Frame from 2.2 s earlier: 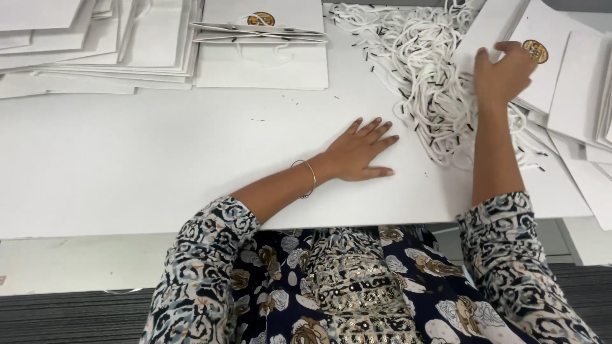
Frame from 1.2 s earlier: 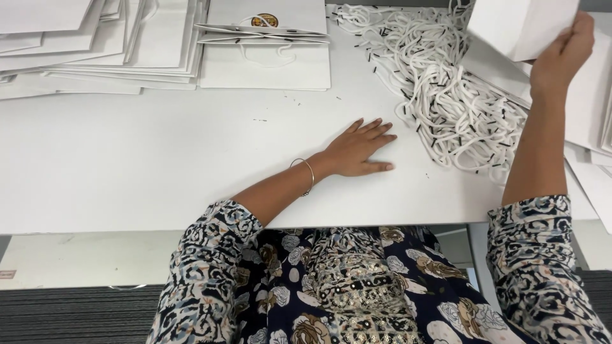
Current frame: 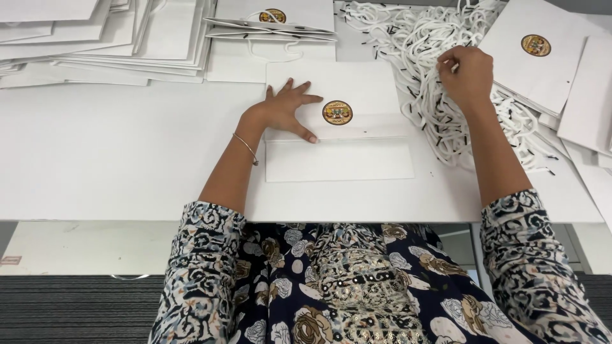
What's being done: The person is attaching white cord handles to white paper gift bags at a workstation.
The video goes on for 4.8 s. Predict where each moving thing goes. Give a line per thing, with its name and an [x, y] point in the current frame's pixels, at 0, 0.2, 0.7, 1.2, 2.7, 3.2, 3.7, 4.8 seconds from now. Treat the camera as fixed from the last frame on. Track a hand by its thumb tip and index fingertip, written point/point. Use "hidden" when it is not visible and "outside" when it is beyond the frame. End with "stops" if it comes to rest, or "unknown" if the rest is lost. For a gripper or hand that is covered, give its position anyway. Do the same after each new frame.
white paper gift bag with round logo: [337, 124] [338, 124] [338, 123] [343, 124] [351, 122] [349, 125] stops
white cord handle with black tips: hidden hidden hidden [418, 104] [410, 94] [382, 86] [381, 90] [382, 93]
left hand: [312, 148]/[319, 99] [306, 152]/[315, 97] [304, 153]/[316, 97] [313, 144]/[318, 99] [322, 133]/[320, 104] [310, 127]/[316, 108] stops
right hand: [442, 64]/[442, 61] [418, 76]/[420, 70] [423, 106]/[409, 98] [417, 96]/[414, 92] [385, 83]/[381, 75] [332, 113]/[324, 112] [334, 115]/[321, 110] [331, 104]/[331, 98]

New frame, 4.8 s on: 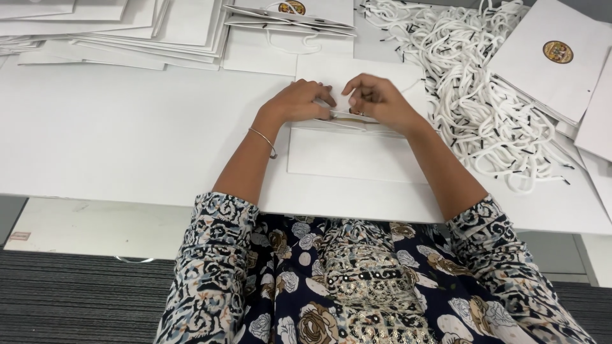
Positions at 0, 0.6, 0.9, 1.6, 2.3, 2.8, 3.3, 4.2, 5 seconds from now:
white cord handle with black tips: [402, 93] [393, 94] [394, 99] [388, 100] [381, 101] stops
left hand: [327, 119]/[332, 107] [344, 124]/[358, 102] [361, 125]/[374, 121] [364, 114]/[372, 110] [370, 112]/[368, 112] [377, 111]/[370, 110] [376, 110]/[369, 110] [377, 109]/[366, 113] [371, 109]/[363, 113]
right hand: [348, 102]/[349, 95] [360, 92]/[356, 79] [405, 72]/[399, 65] [405, 91]/[400, 85] [394, 103]/[389, 97] [387, 103]/[386, 102] [385, 103]/[387, 105] [391, 123]/[387, 109] [382, 105]/[388, 97]

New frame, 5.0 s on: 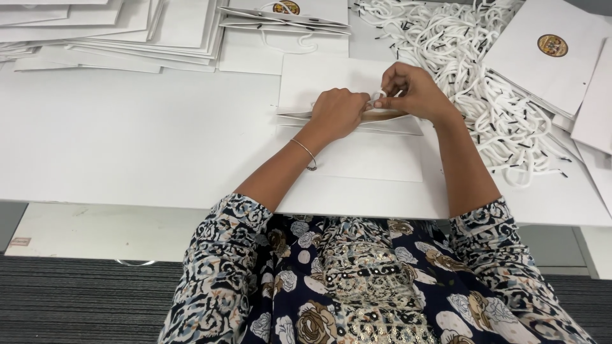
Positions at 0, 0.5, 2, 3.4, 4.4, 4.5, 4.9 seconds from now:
white paper gift bag with round logo: [351, 119] [351, 120] [360, 116] [366, 140] [372, 135] stops
white cord handle with black tips: [377, 96] [375, 100] [366, 91] [394, 99] stops
white cord handle with black tips: hidden hidden hidden hidden [477, 68] [479, 61] [396, 71]
left hand: [366, 108]/[359, 112] [370, 106]/[361, 110] [337, 128]/[330, 105] [338, 121]/[334, 106] [345, 110]/[339, 114] [340, 111]/[339, 113] [329, 126]/[336, 111]
right hand: [377, 104]/[382, 95] [380, 95]/[382, 99] [393, 90]/[393, 83] [363, 128]/[366, 122] [479, 60]/[481, 60] [475, 50]/[476, 49] [424, 75]/[424, 79]

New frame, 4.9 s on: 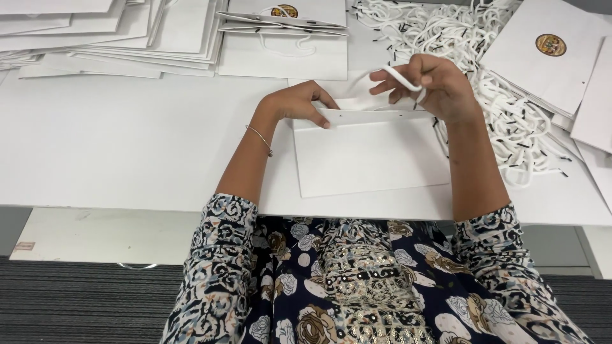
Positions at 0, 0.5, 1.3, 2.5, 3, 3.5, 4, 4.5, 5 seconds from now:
white cord handle with black tips: [392, 74] [363, 147] [385, 134] [363, 152] [361, 151] [363, 153] [364, 153] [362, 147] [359, 154]
left hand: [328, 128]/[335, 114] [329, 113]/[332, 103] [332, 107]/[328, 102] [335, 103]/[328, 111] [336, 110]/[333, 110] [334, 120]/[335, 114] [333, 121]/[335, 114] [328, 114]/[331, 104] [335, 107]/[330, 105]
right hand: [420, 78]/[420, 82] [392, 128]/[395, 125] [322, 140]/[321, 136] [339, 112]/[345, 113] [332, 117]/[346, 98] [339, 118]/[343, 113] [349, 104]/[348, 95] [337, 125]/[348, 122] [334, 146]/[338, 145]

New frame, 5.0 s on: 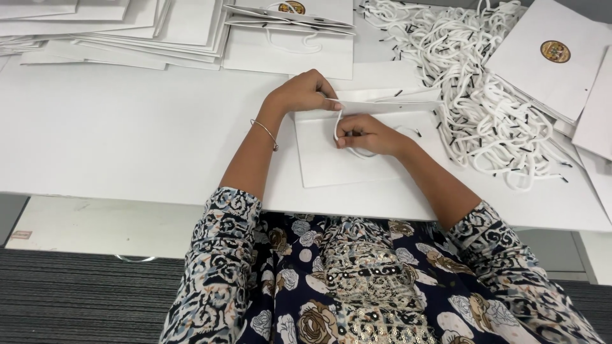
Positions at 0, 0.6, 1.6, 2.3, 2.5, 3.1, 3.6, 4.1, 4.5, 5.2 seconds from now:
white paper gift bag with round logo: [369, 126] [364, 124] [368, 127] [368, 125] [368, 125] [370, 126] [368, 127] [362, 137] stops
white cord handle with black tips: [363, 155] [367, 158] [374, 157] [411, 88] [415, 87] [406, 112] [396, 114] [401, 110] [397, 118] [396, 120]
left hand: [341, 107]/[335, 105] [398, 109]/[378, 108] [373, 106]/[387, 108] [390, 96]/[373, 102] [396, 94]/[376, 99] [398, 90]/[360, 92] [385, 103]/[382, 98] [380, 109]/[380, 105] [380, 109]/[377, 104] [380, 107]/[376, 100]
right hand: [339, 146]/[342, 145] [343, 147]/[336, 141] [350, 150]/[353, 153] [463, 52]/[465, 76] [476, 54]/[482, 70] [417, 101]/[415, 92] [407, 111]/[416, 80] [402, 106]/[408, 96] [399, 90]/[402, 91] [400, 101]/[399, 95]

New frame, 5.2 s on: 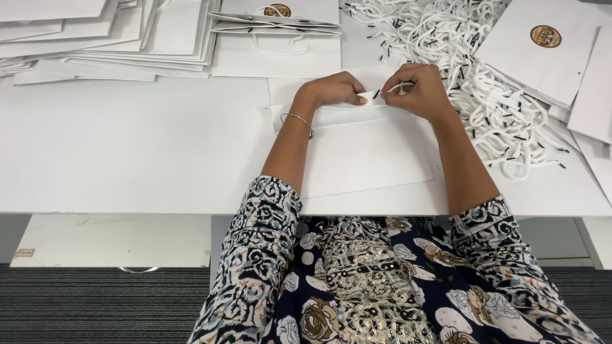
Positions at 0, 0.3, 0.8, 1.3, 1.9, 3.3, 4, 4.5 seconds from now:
white cord handle with black tips: [382, 115] [373, 116] [370, 115] [368, 120] stops
left hand: [367, 103]/[363, 96] [366, 103]/[363, 96] [366, 104]/[361, 96] [363, 102]/[359, 95] [364, 102]/[360, 93] [368, 114]/[344, 112] [366, 116]/[360, 114] [373, 105]/[346, 109]
right hand: [385, 96]/[384, 90] [381, 99]/[383, 94] [382, 101]/[382, 96] [365, 107]/[379, 100] [380, 104]/[383, 105] [375, 114]/[370, 97] [372, 117]/[374, 102] [377, 102]/[377, 99]

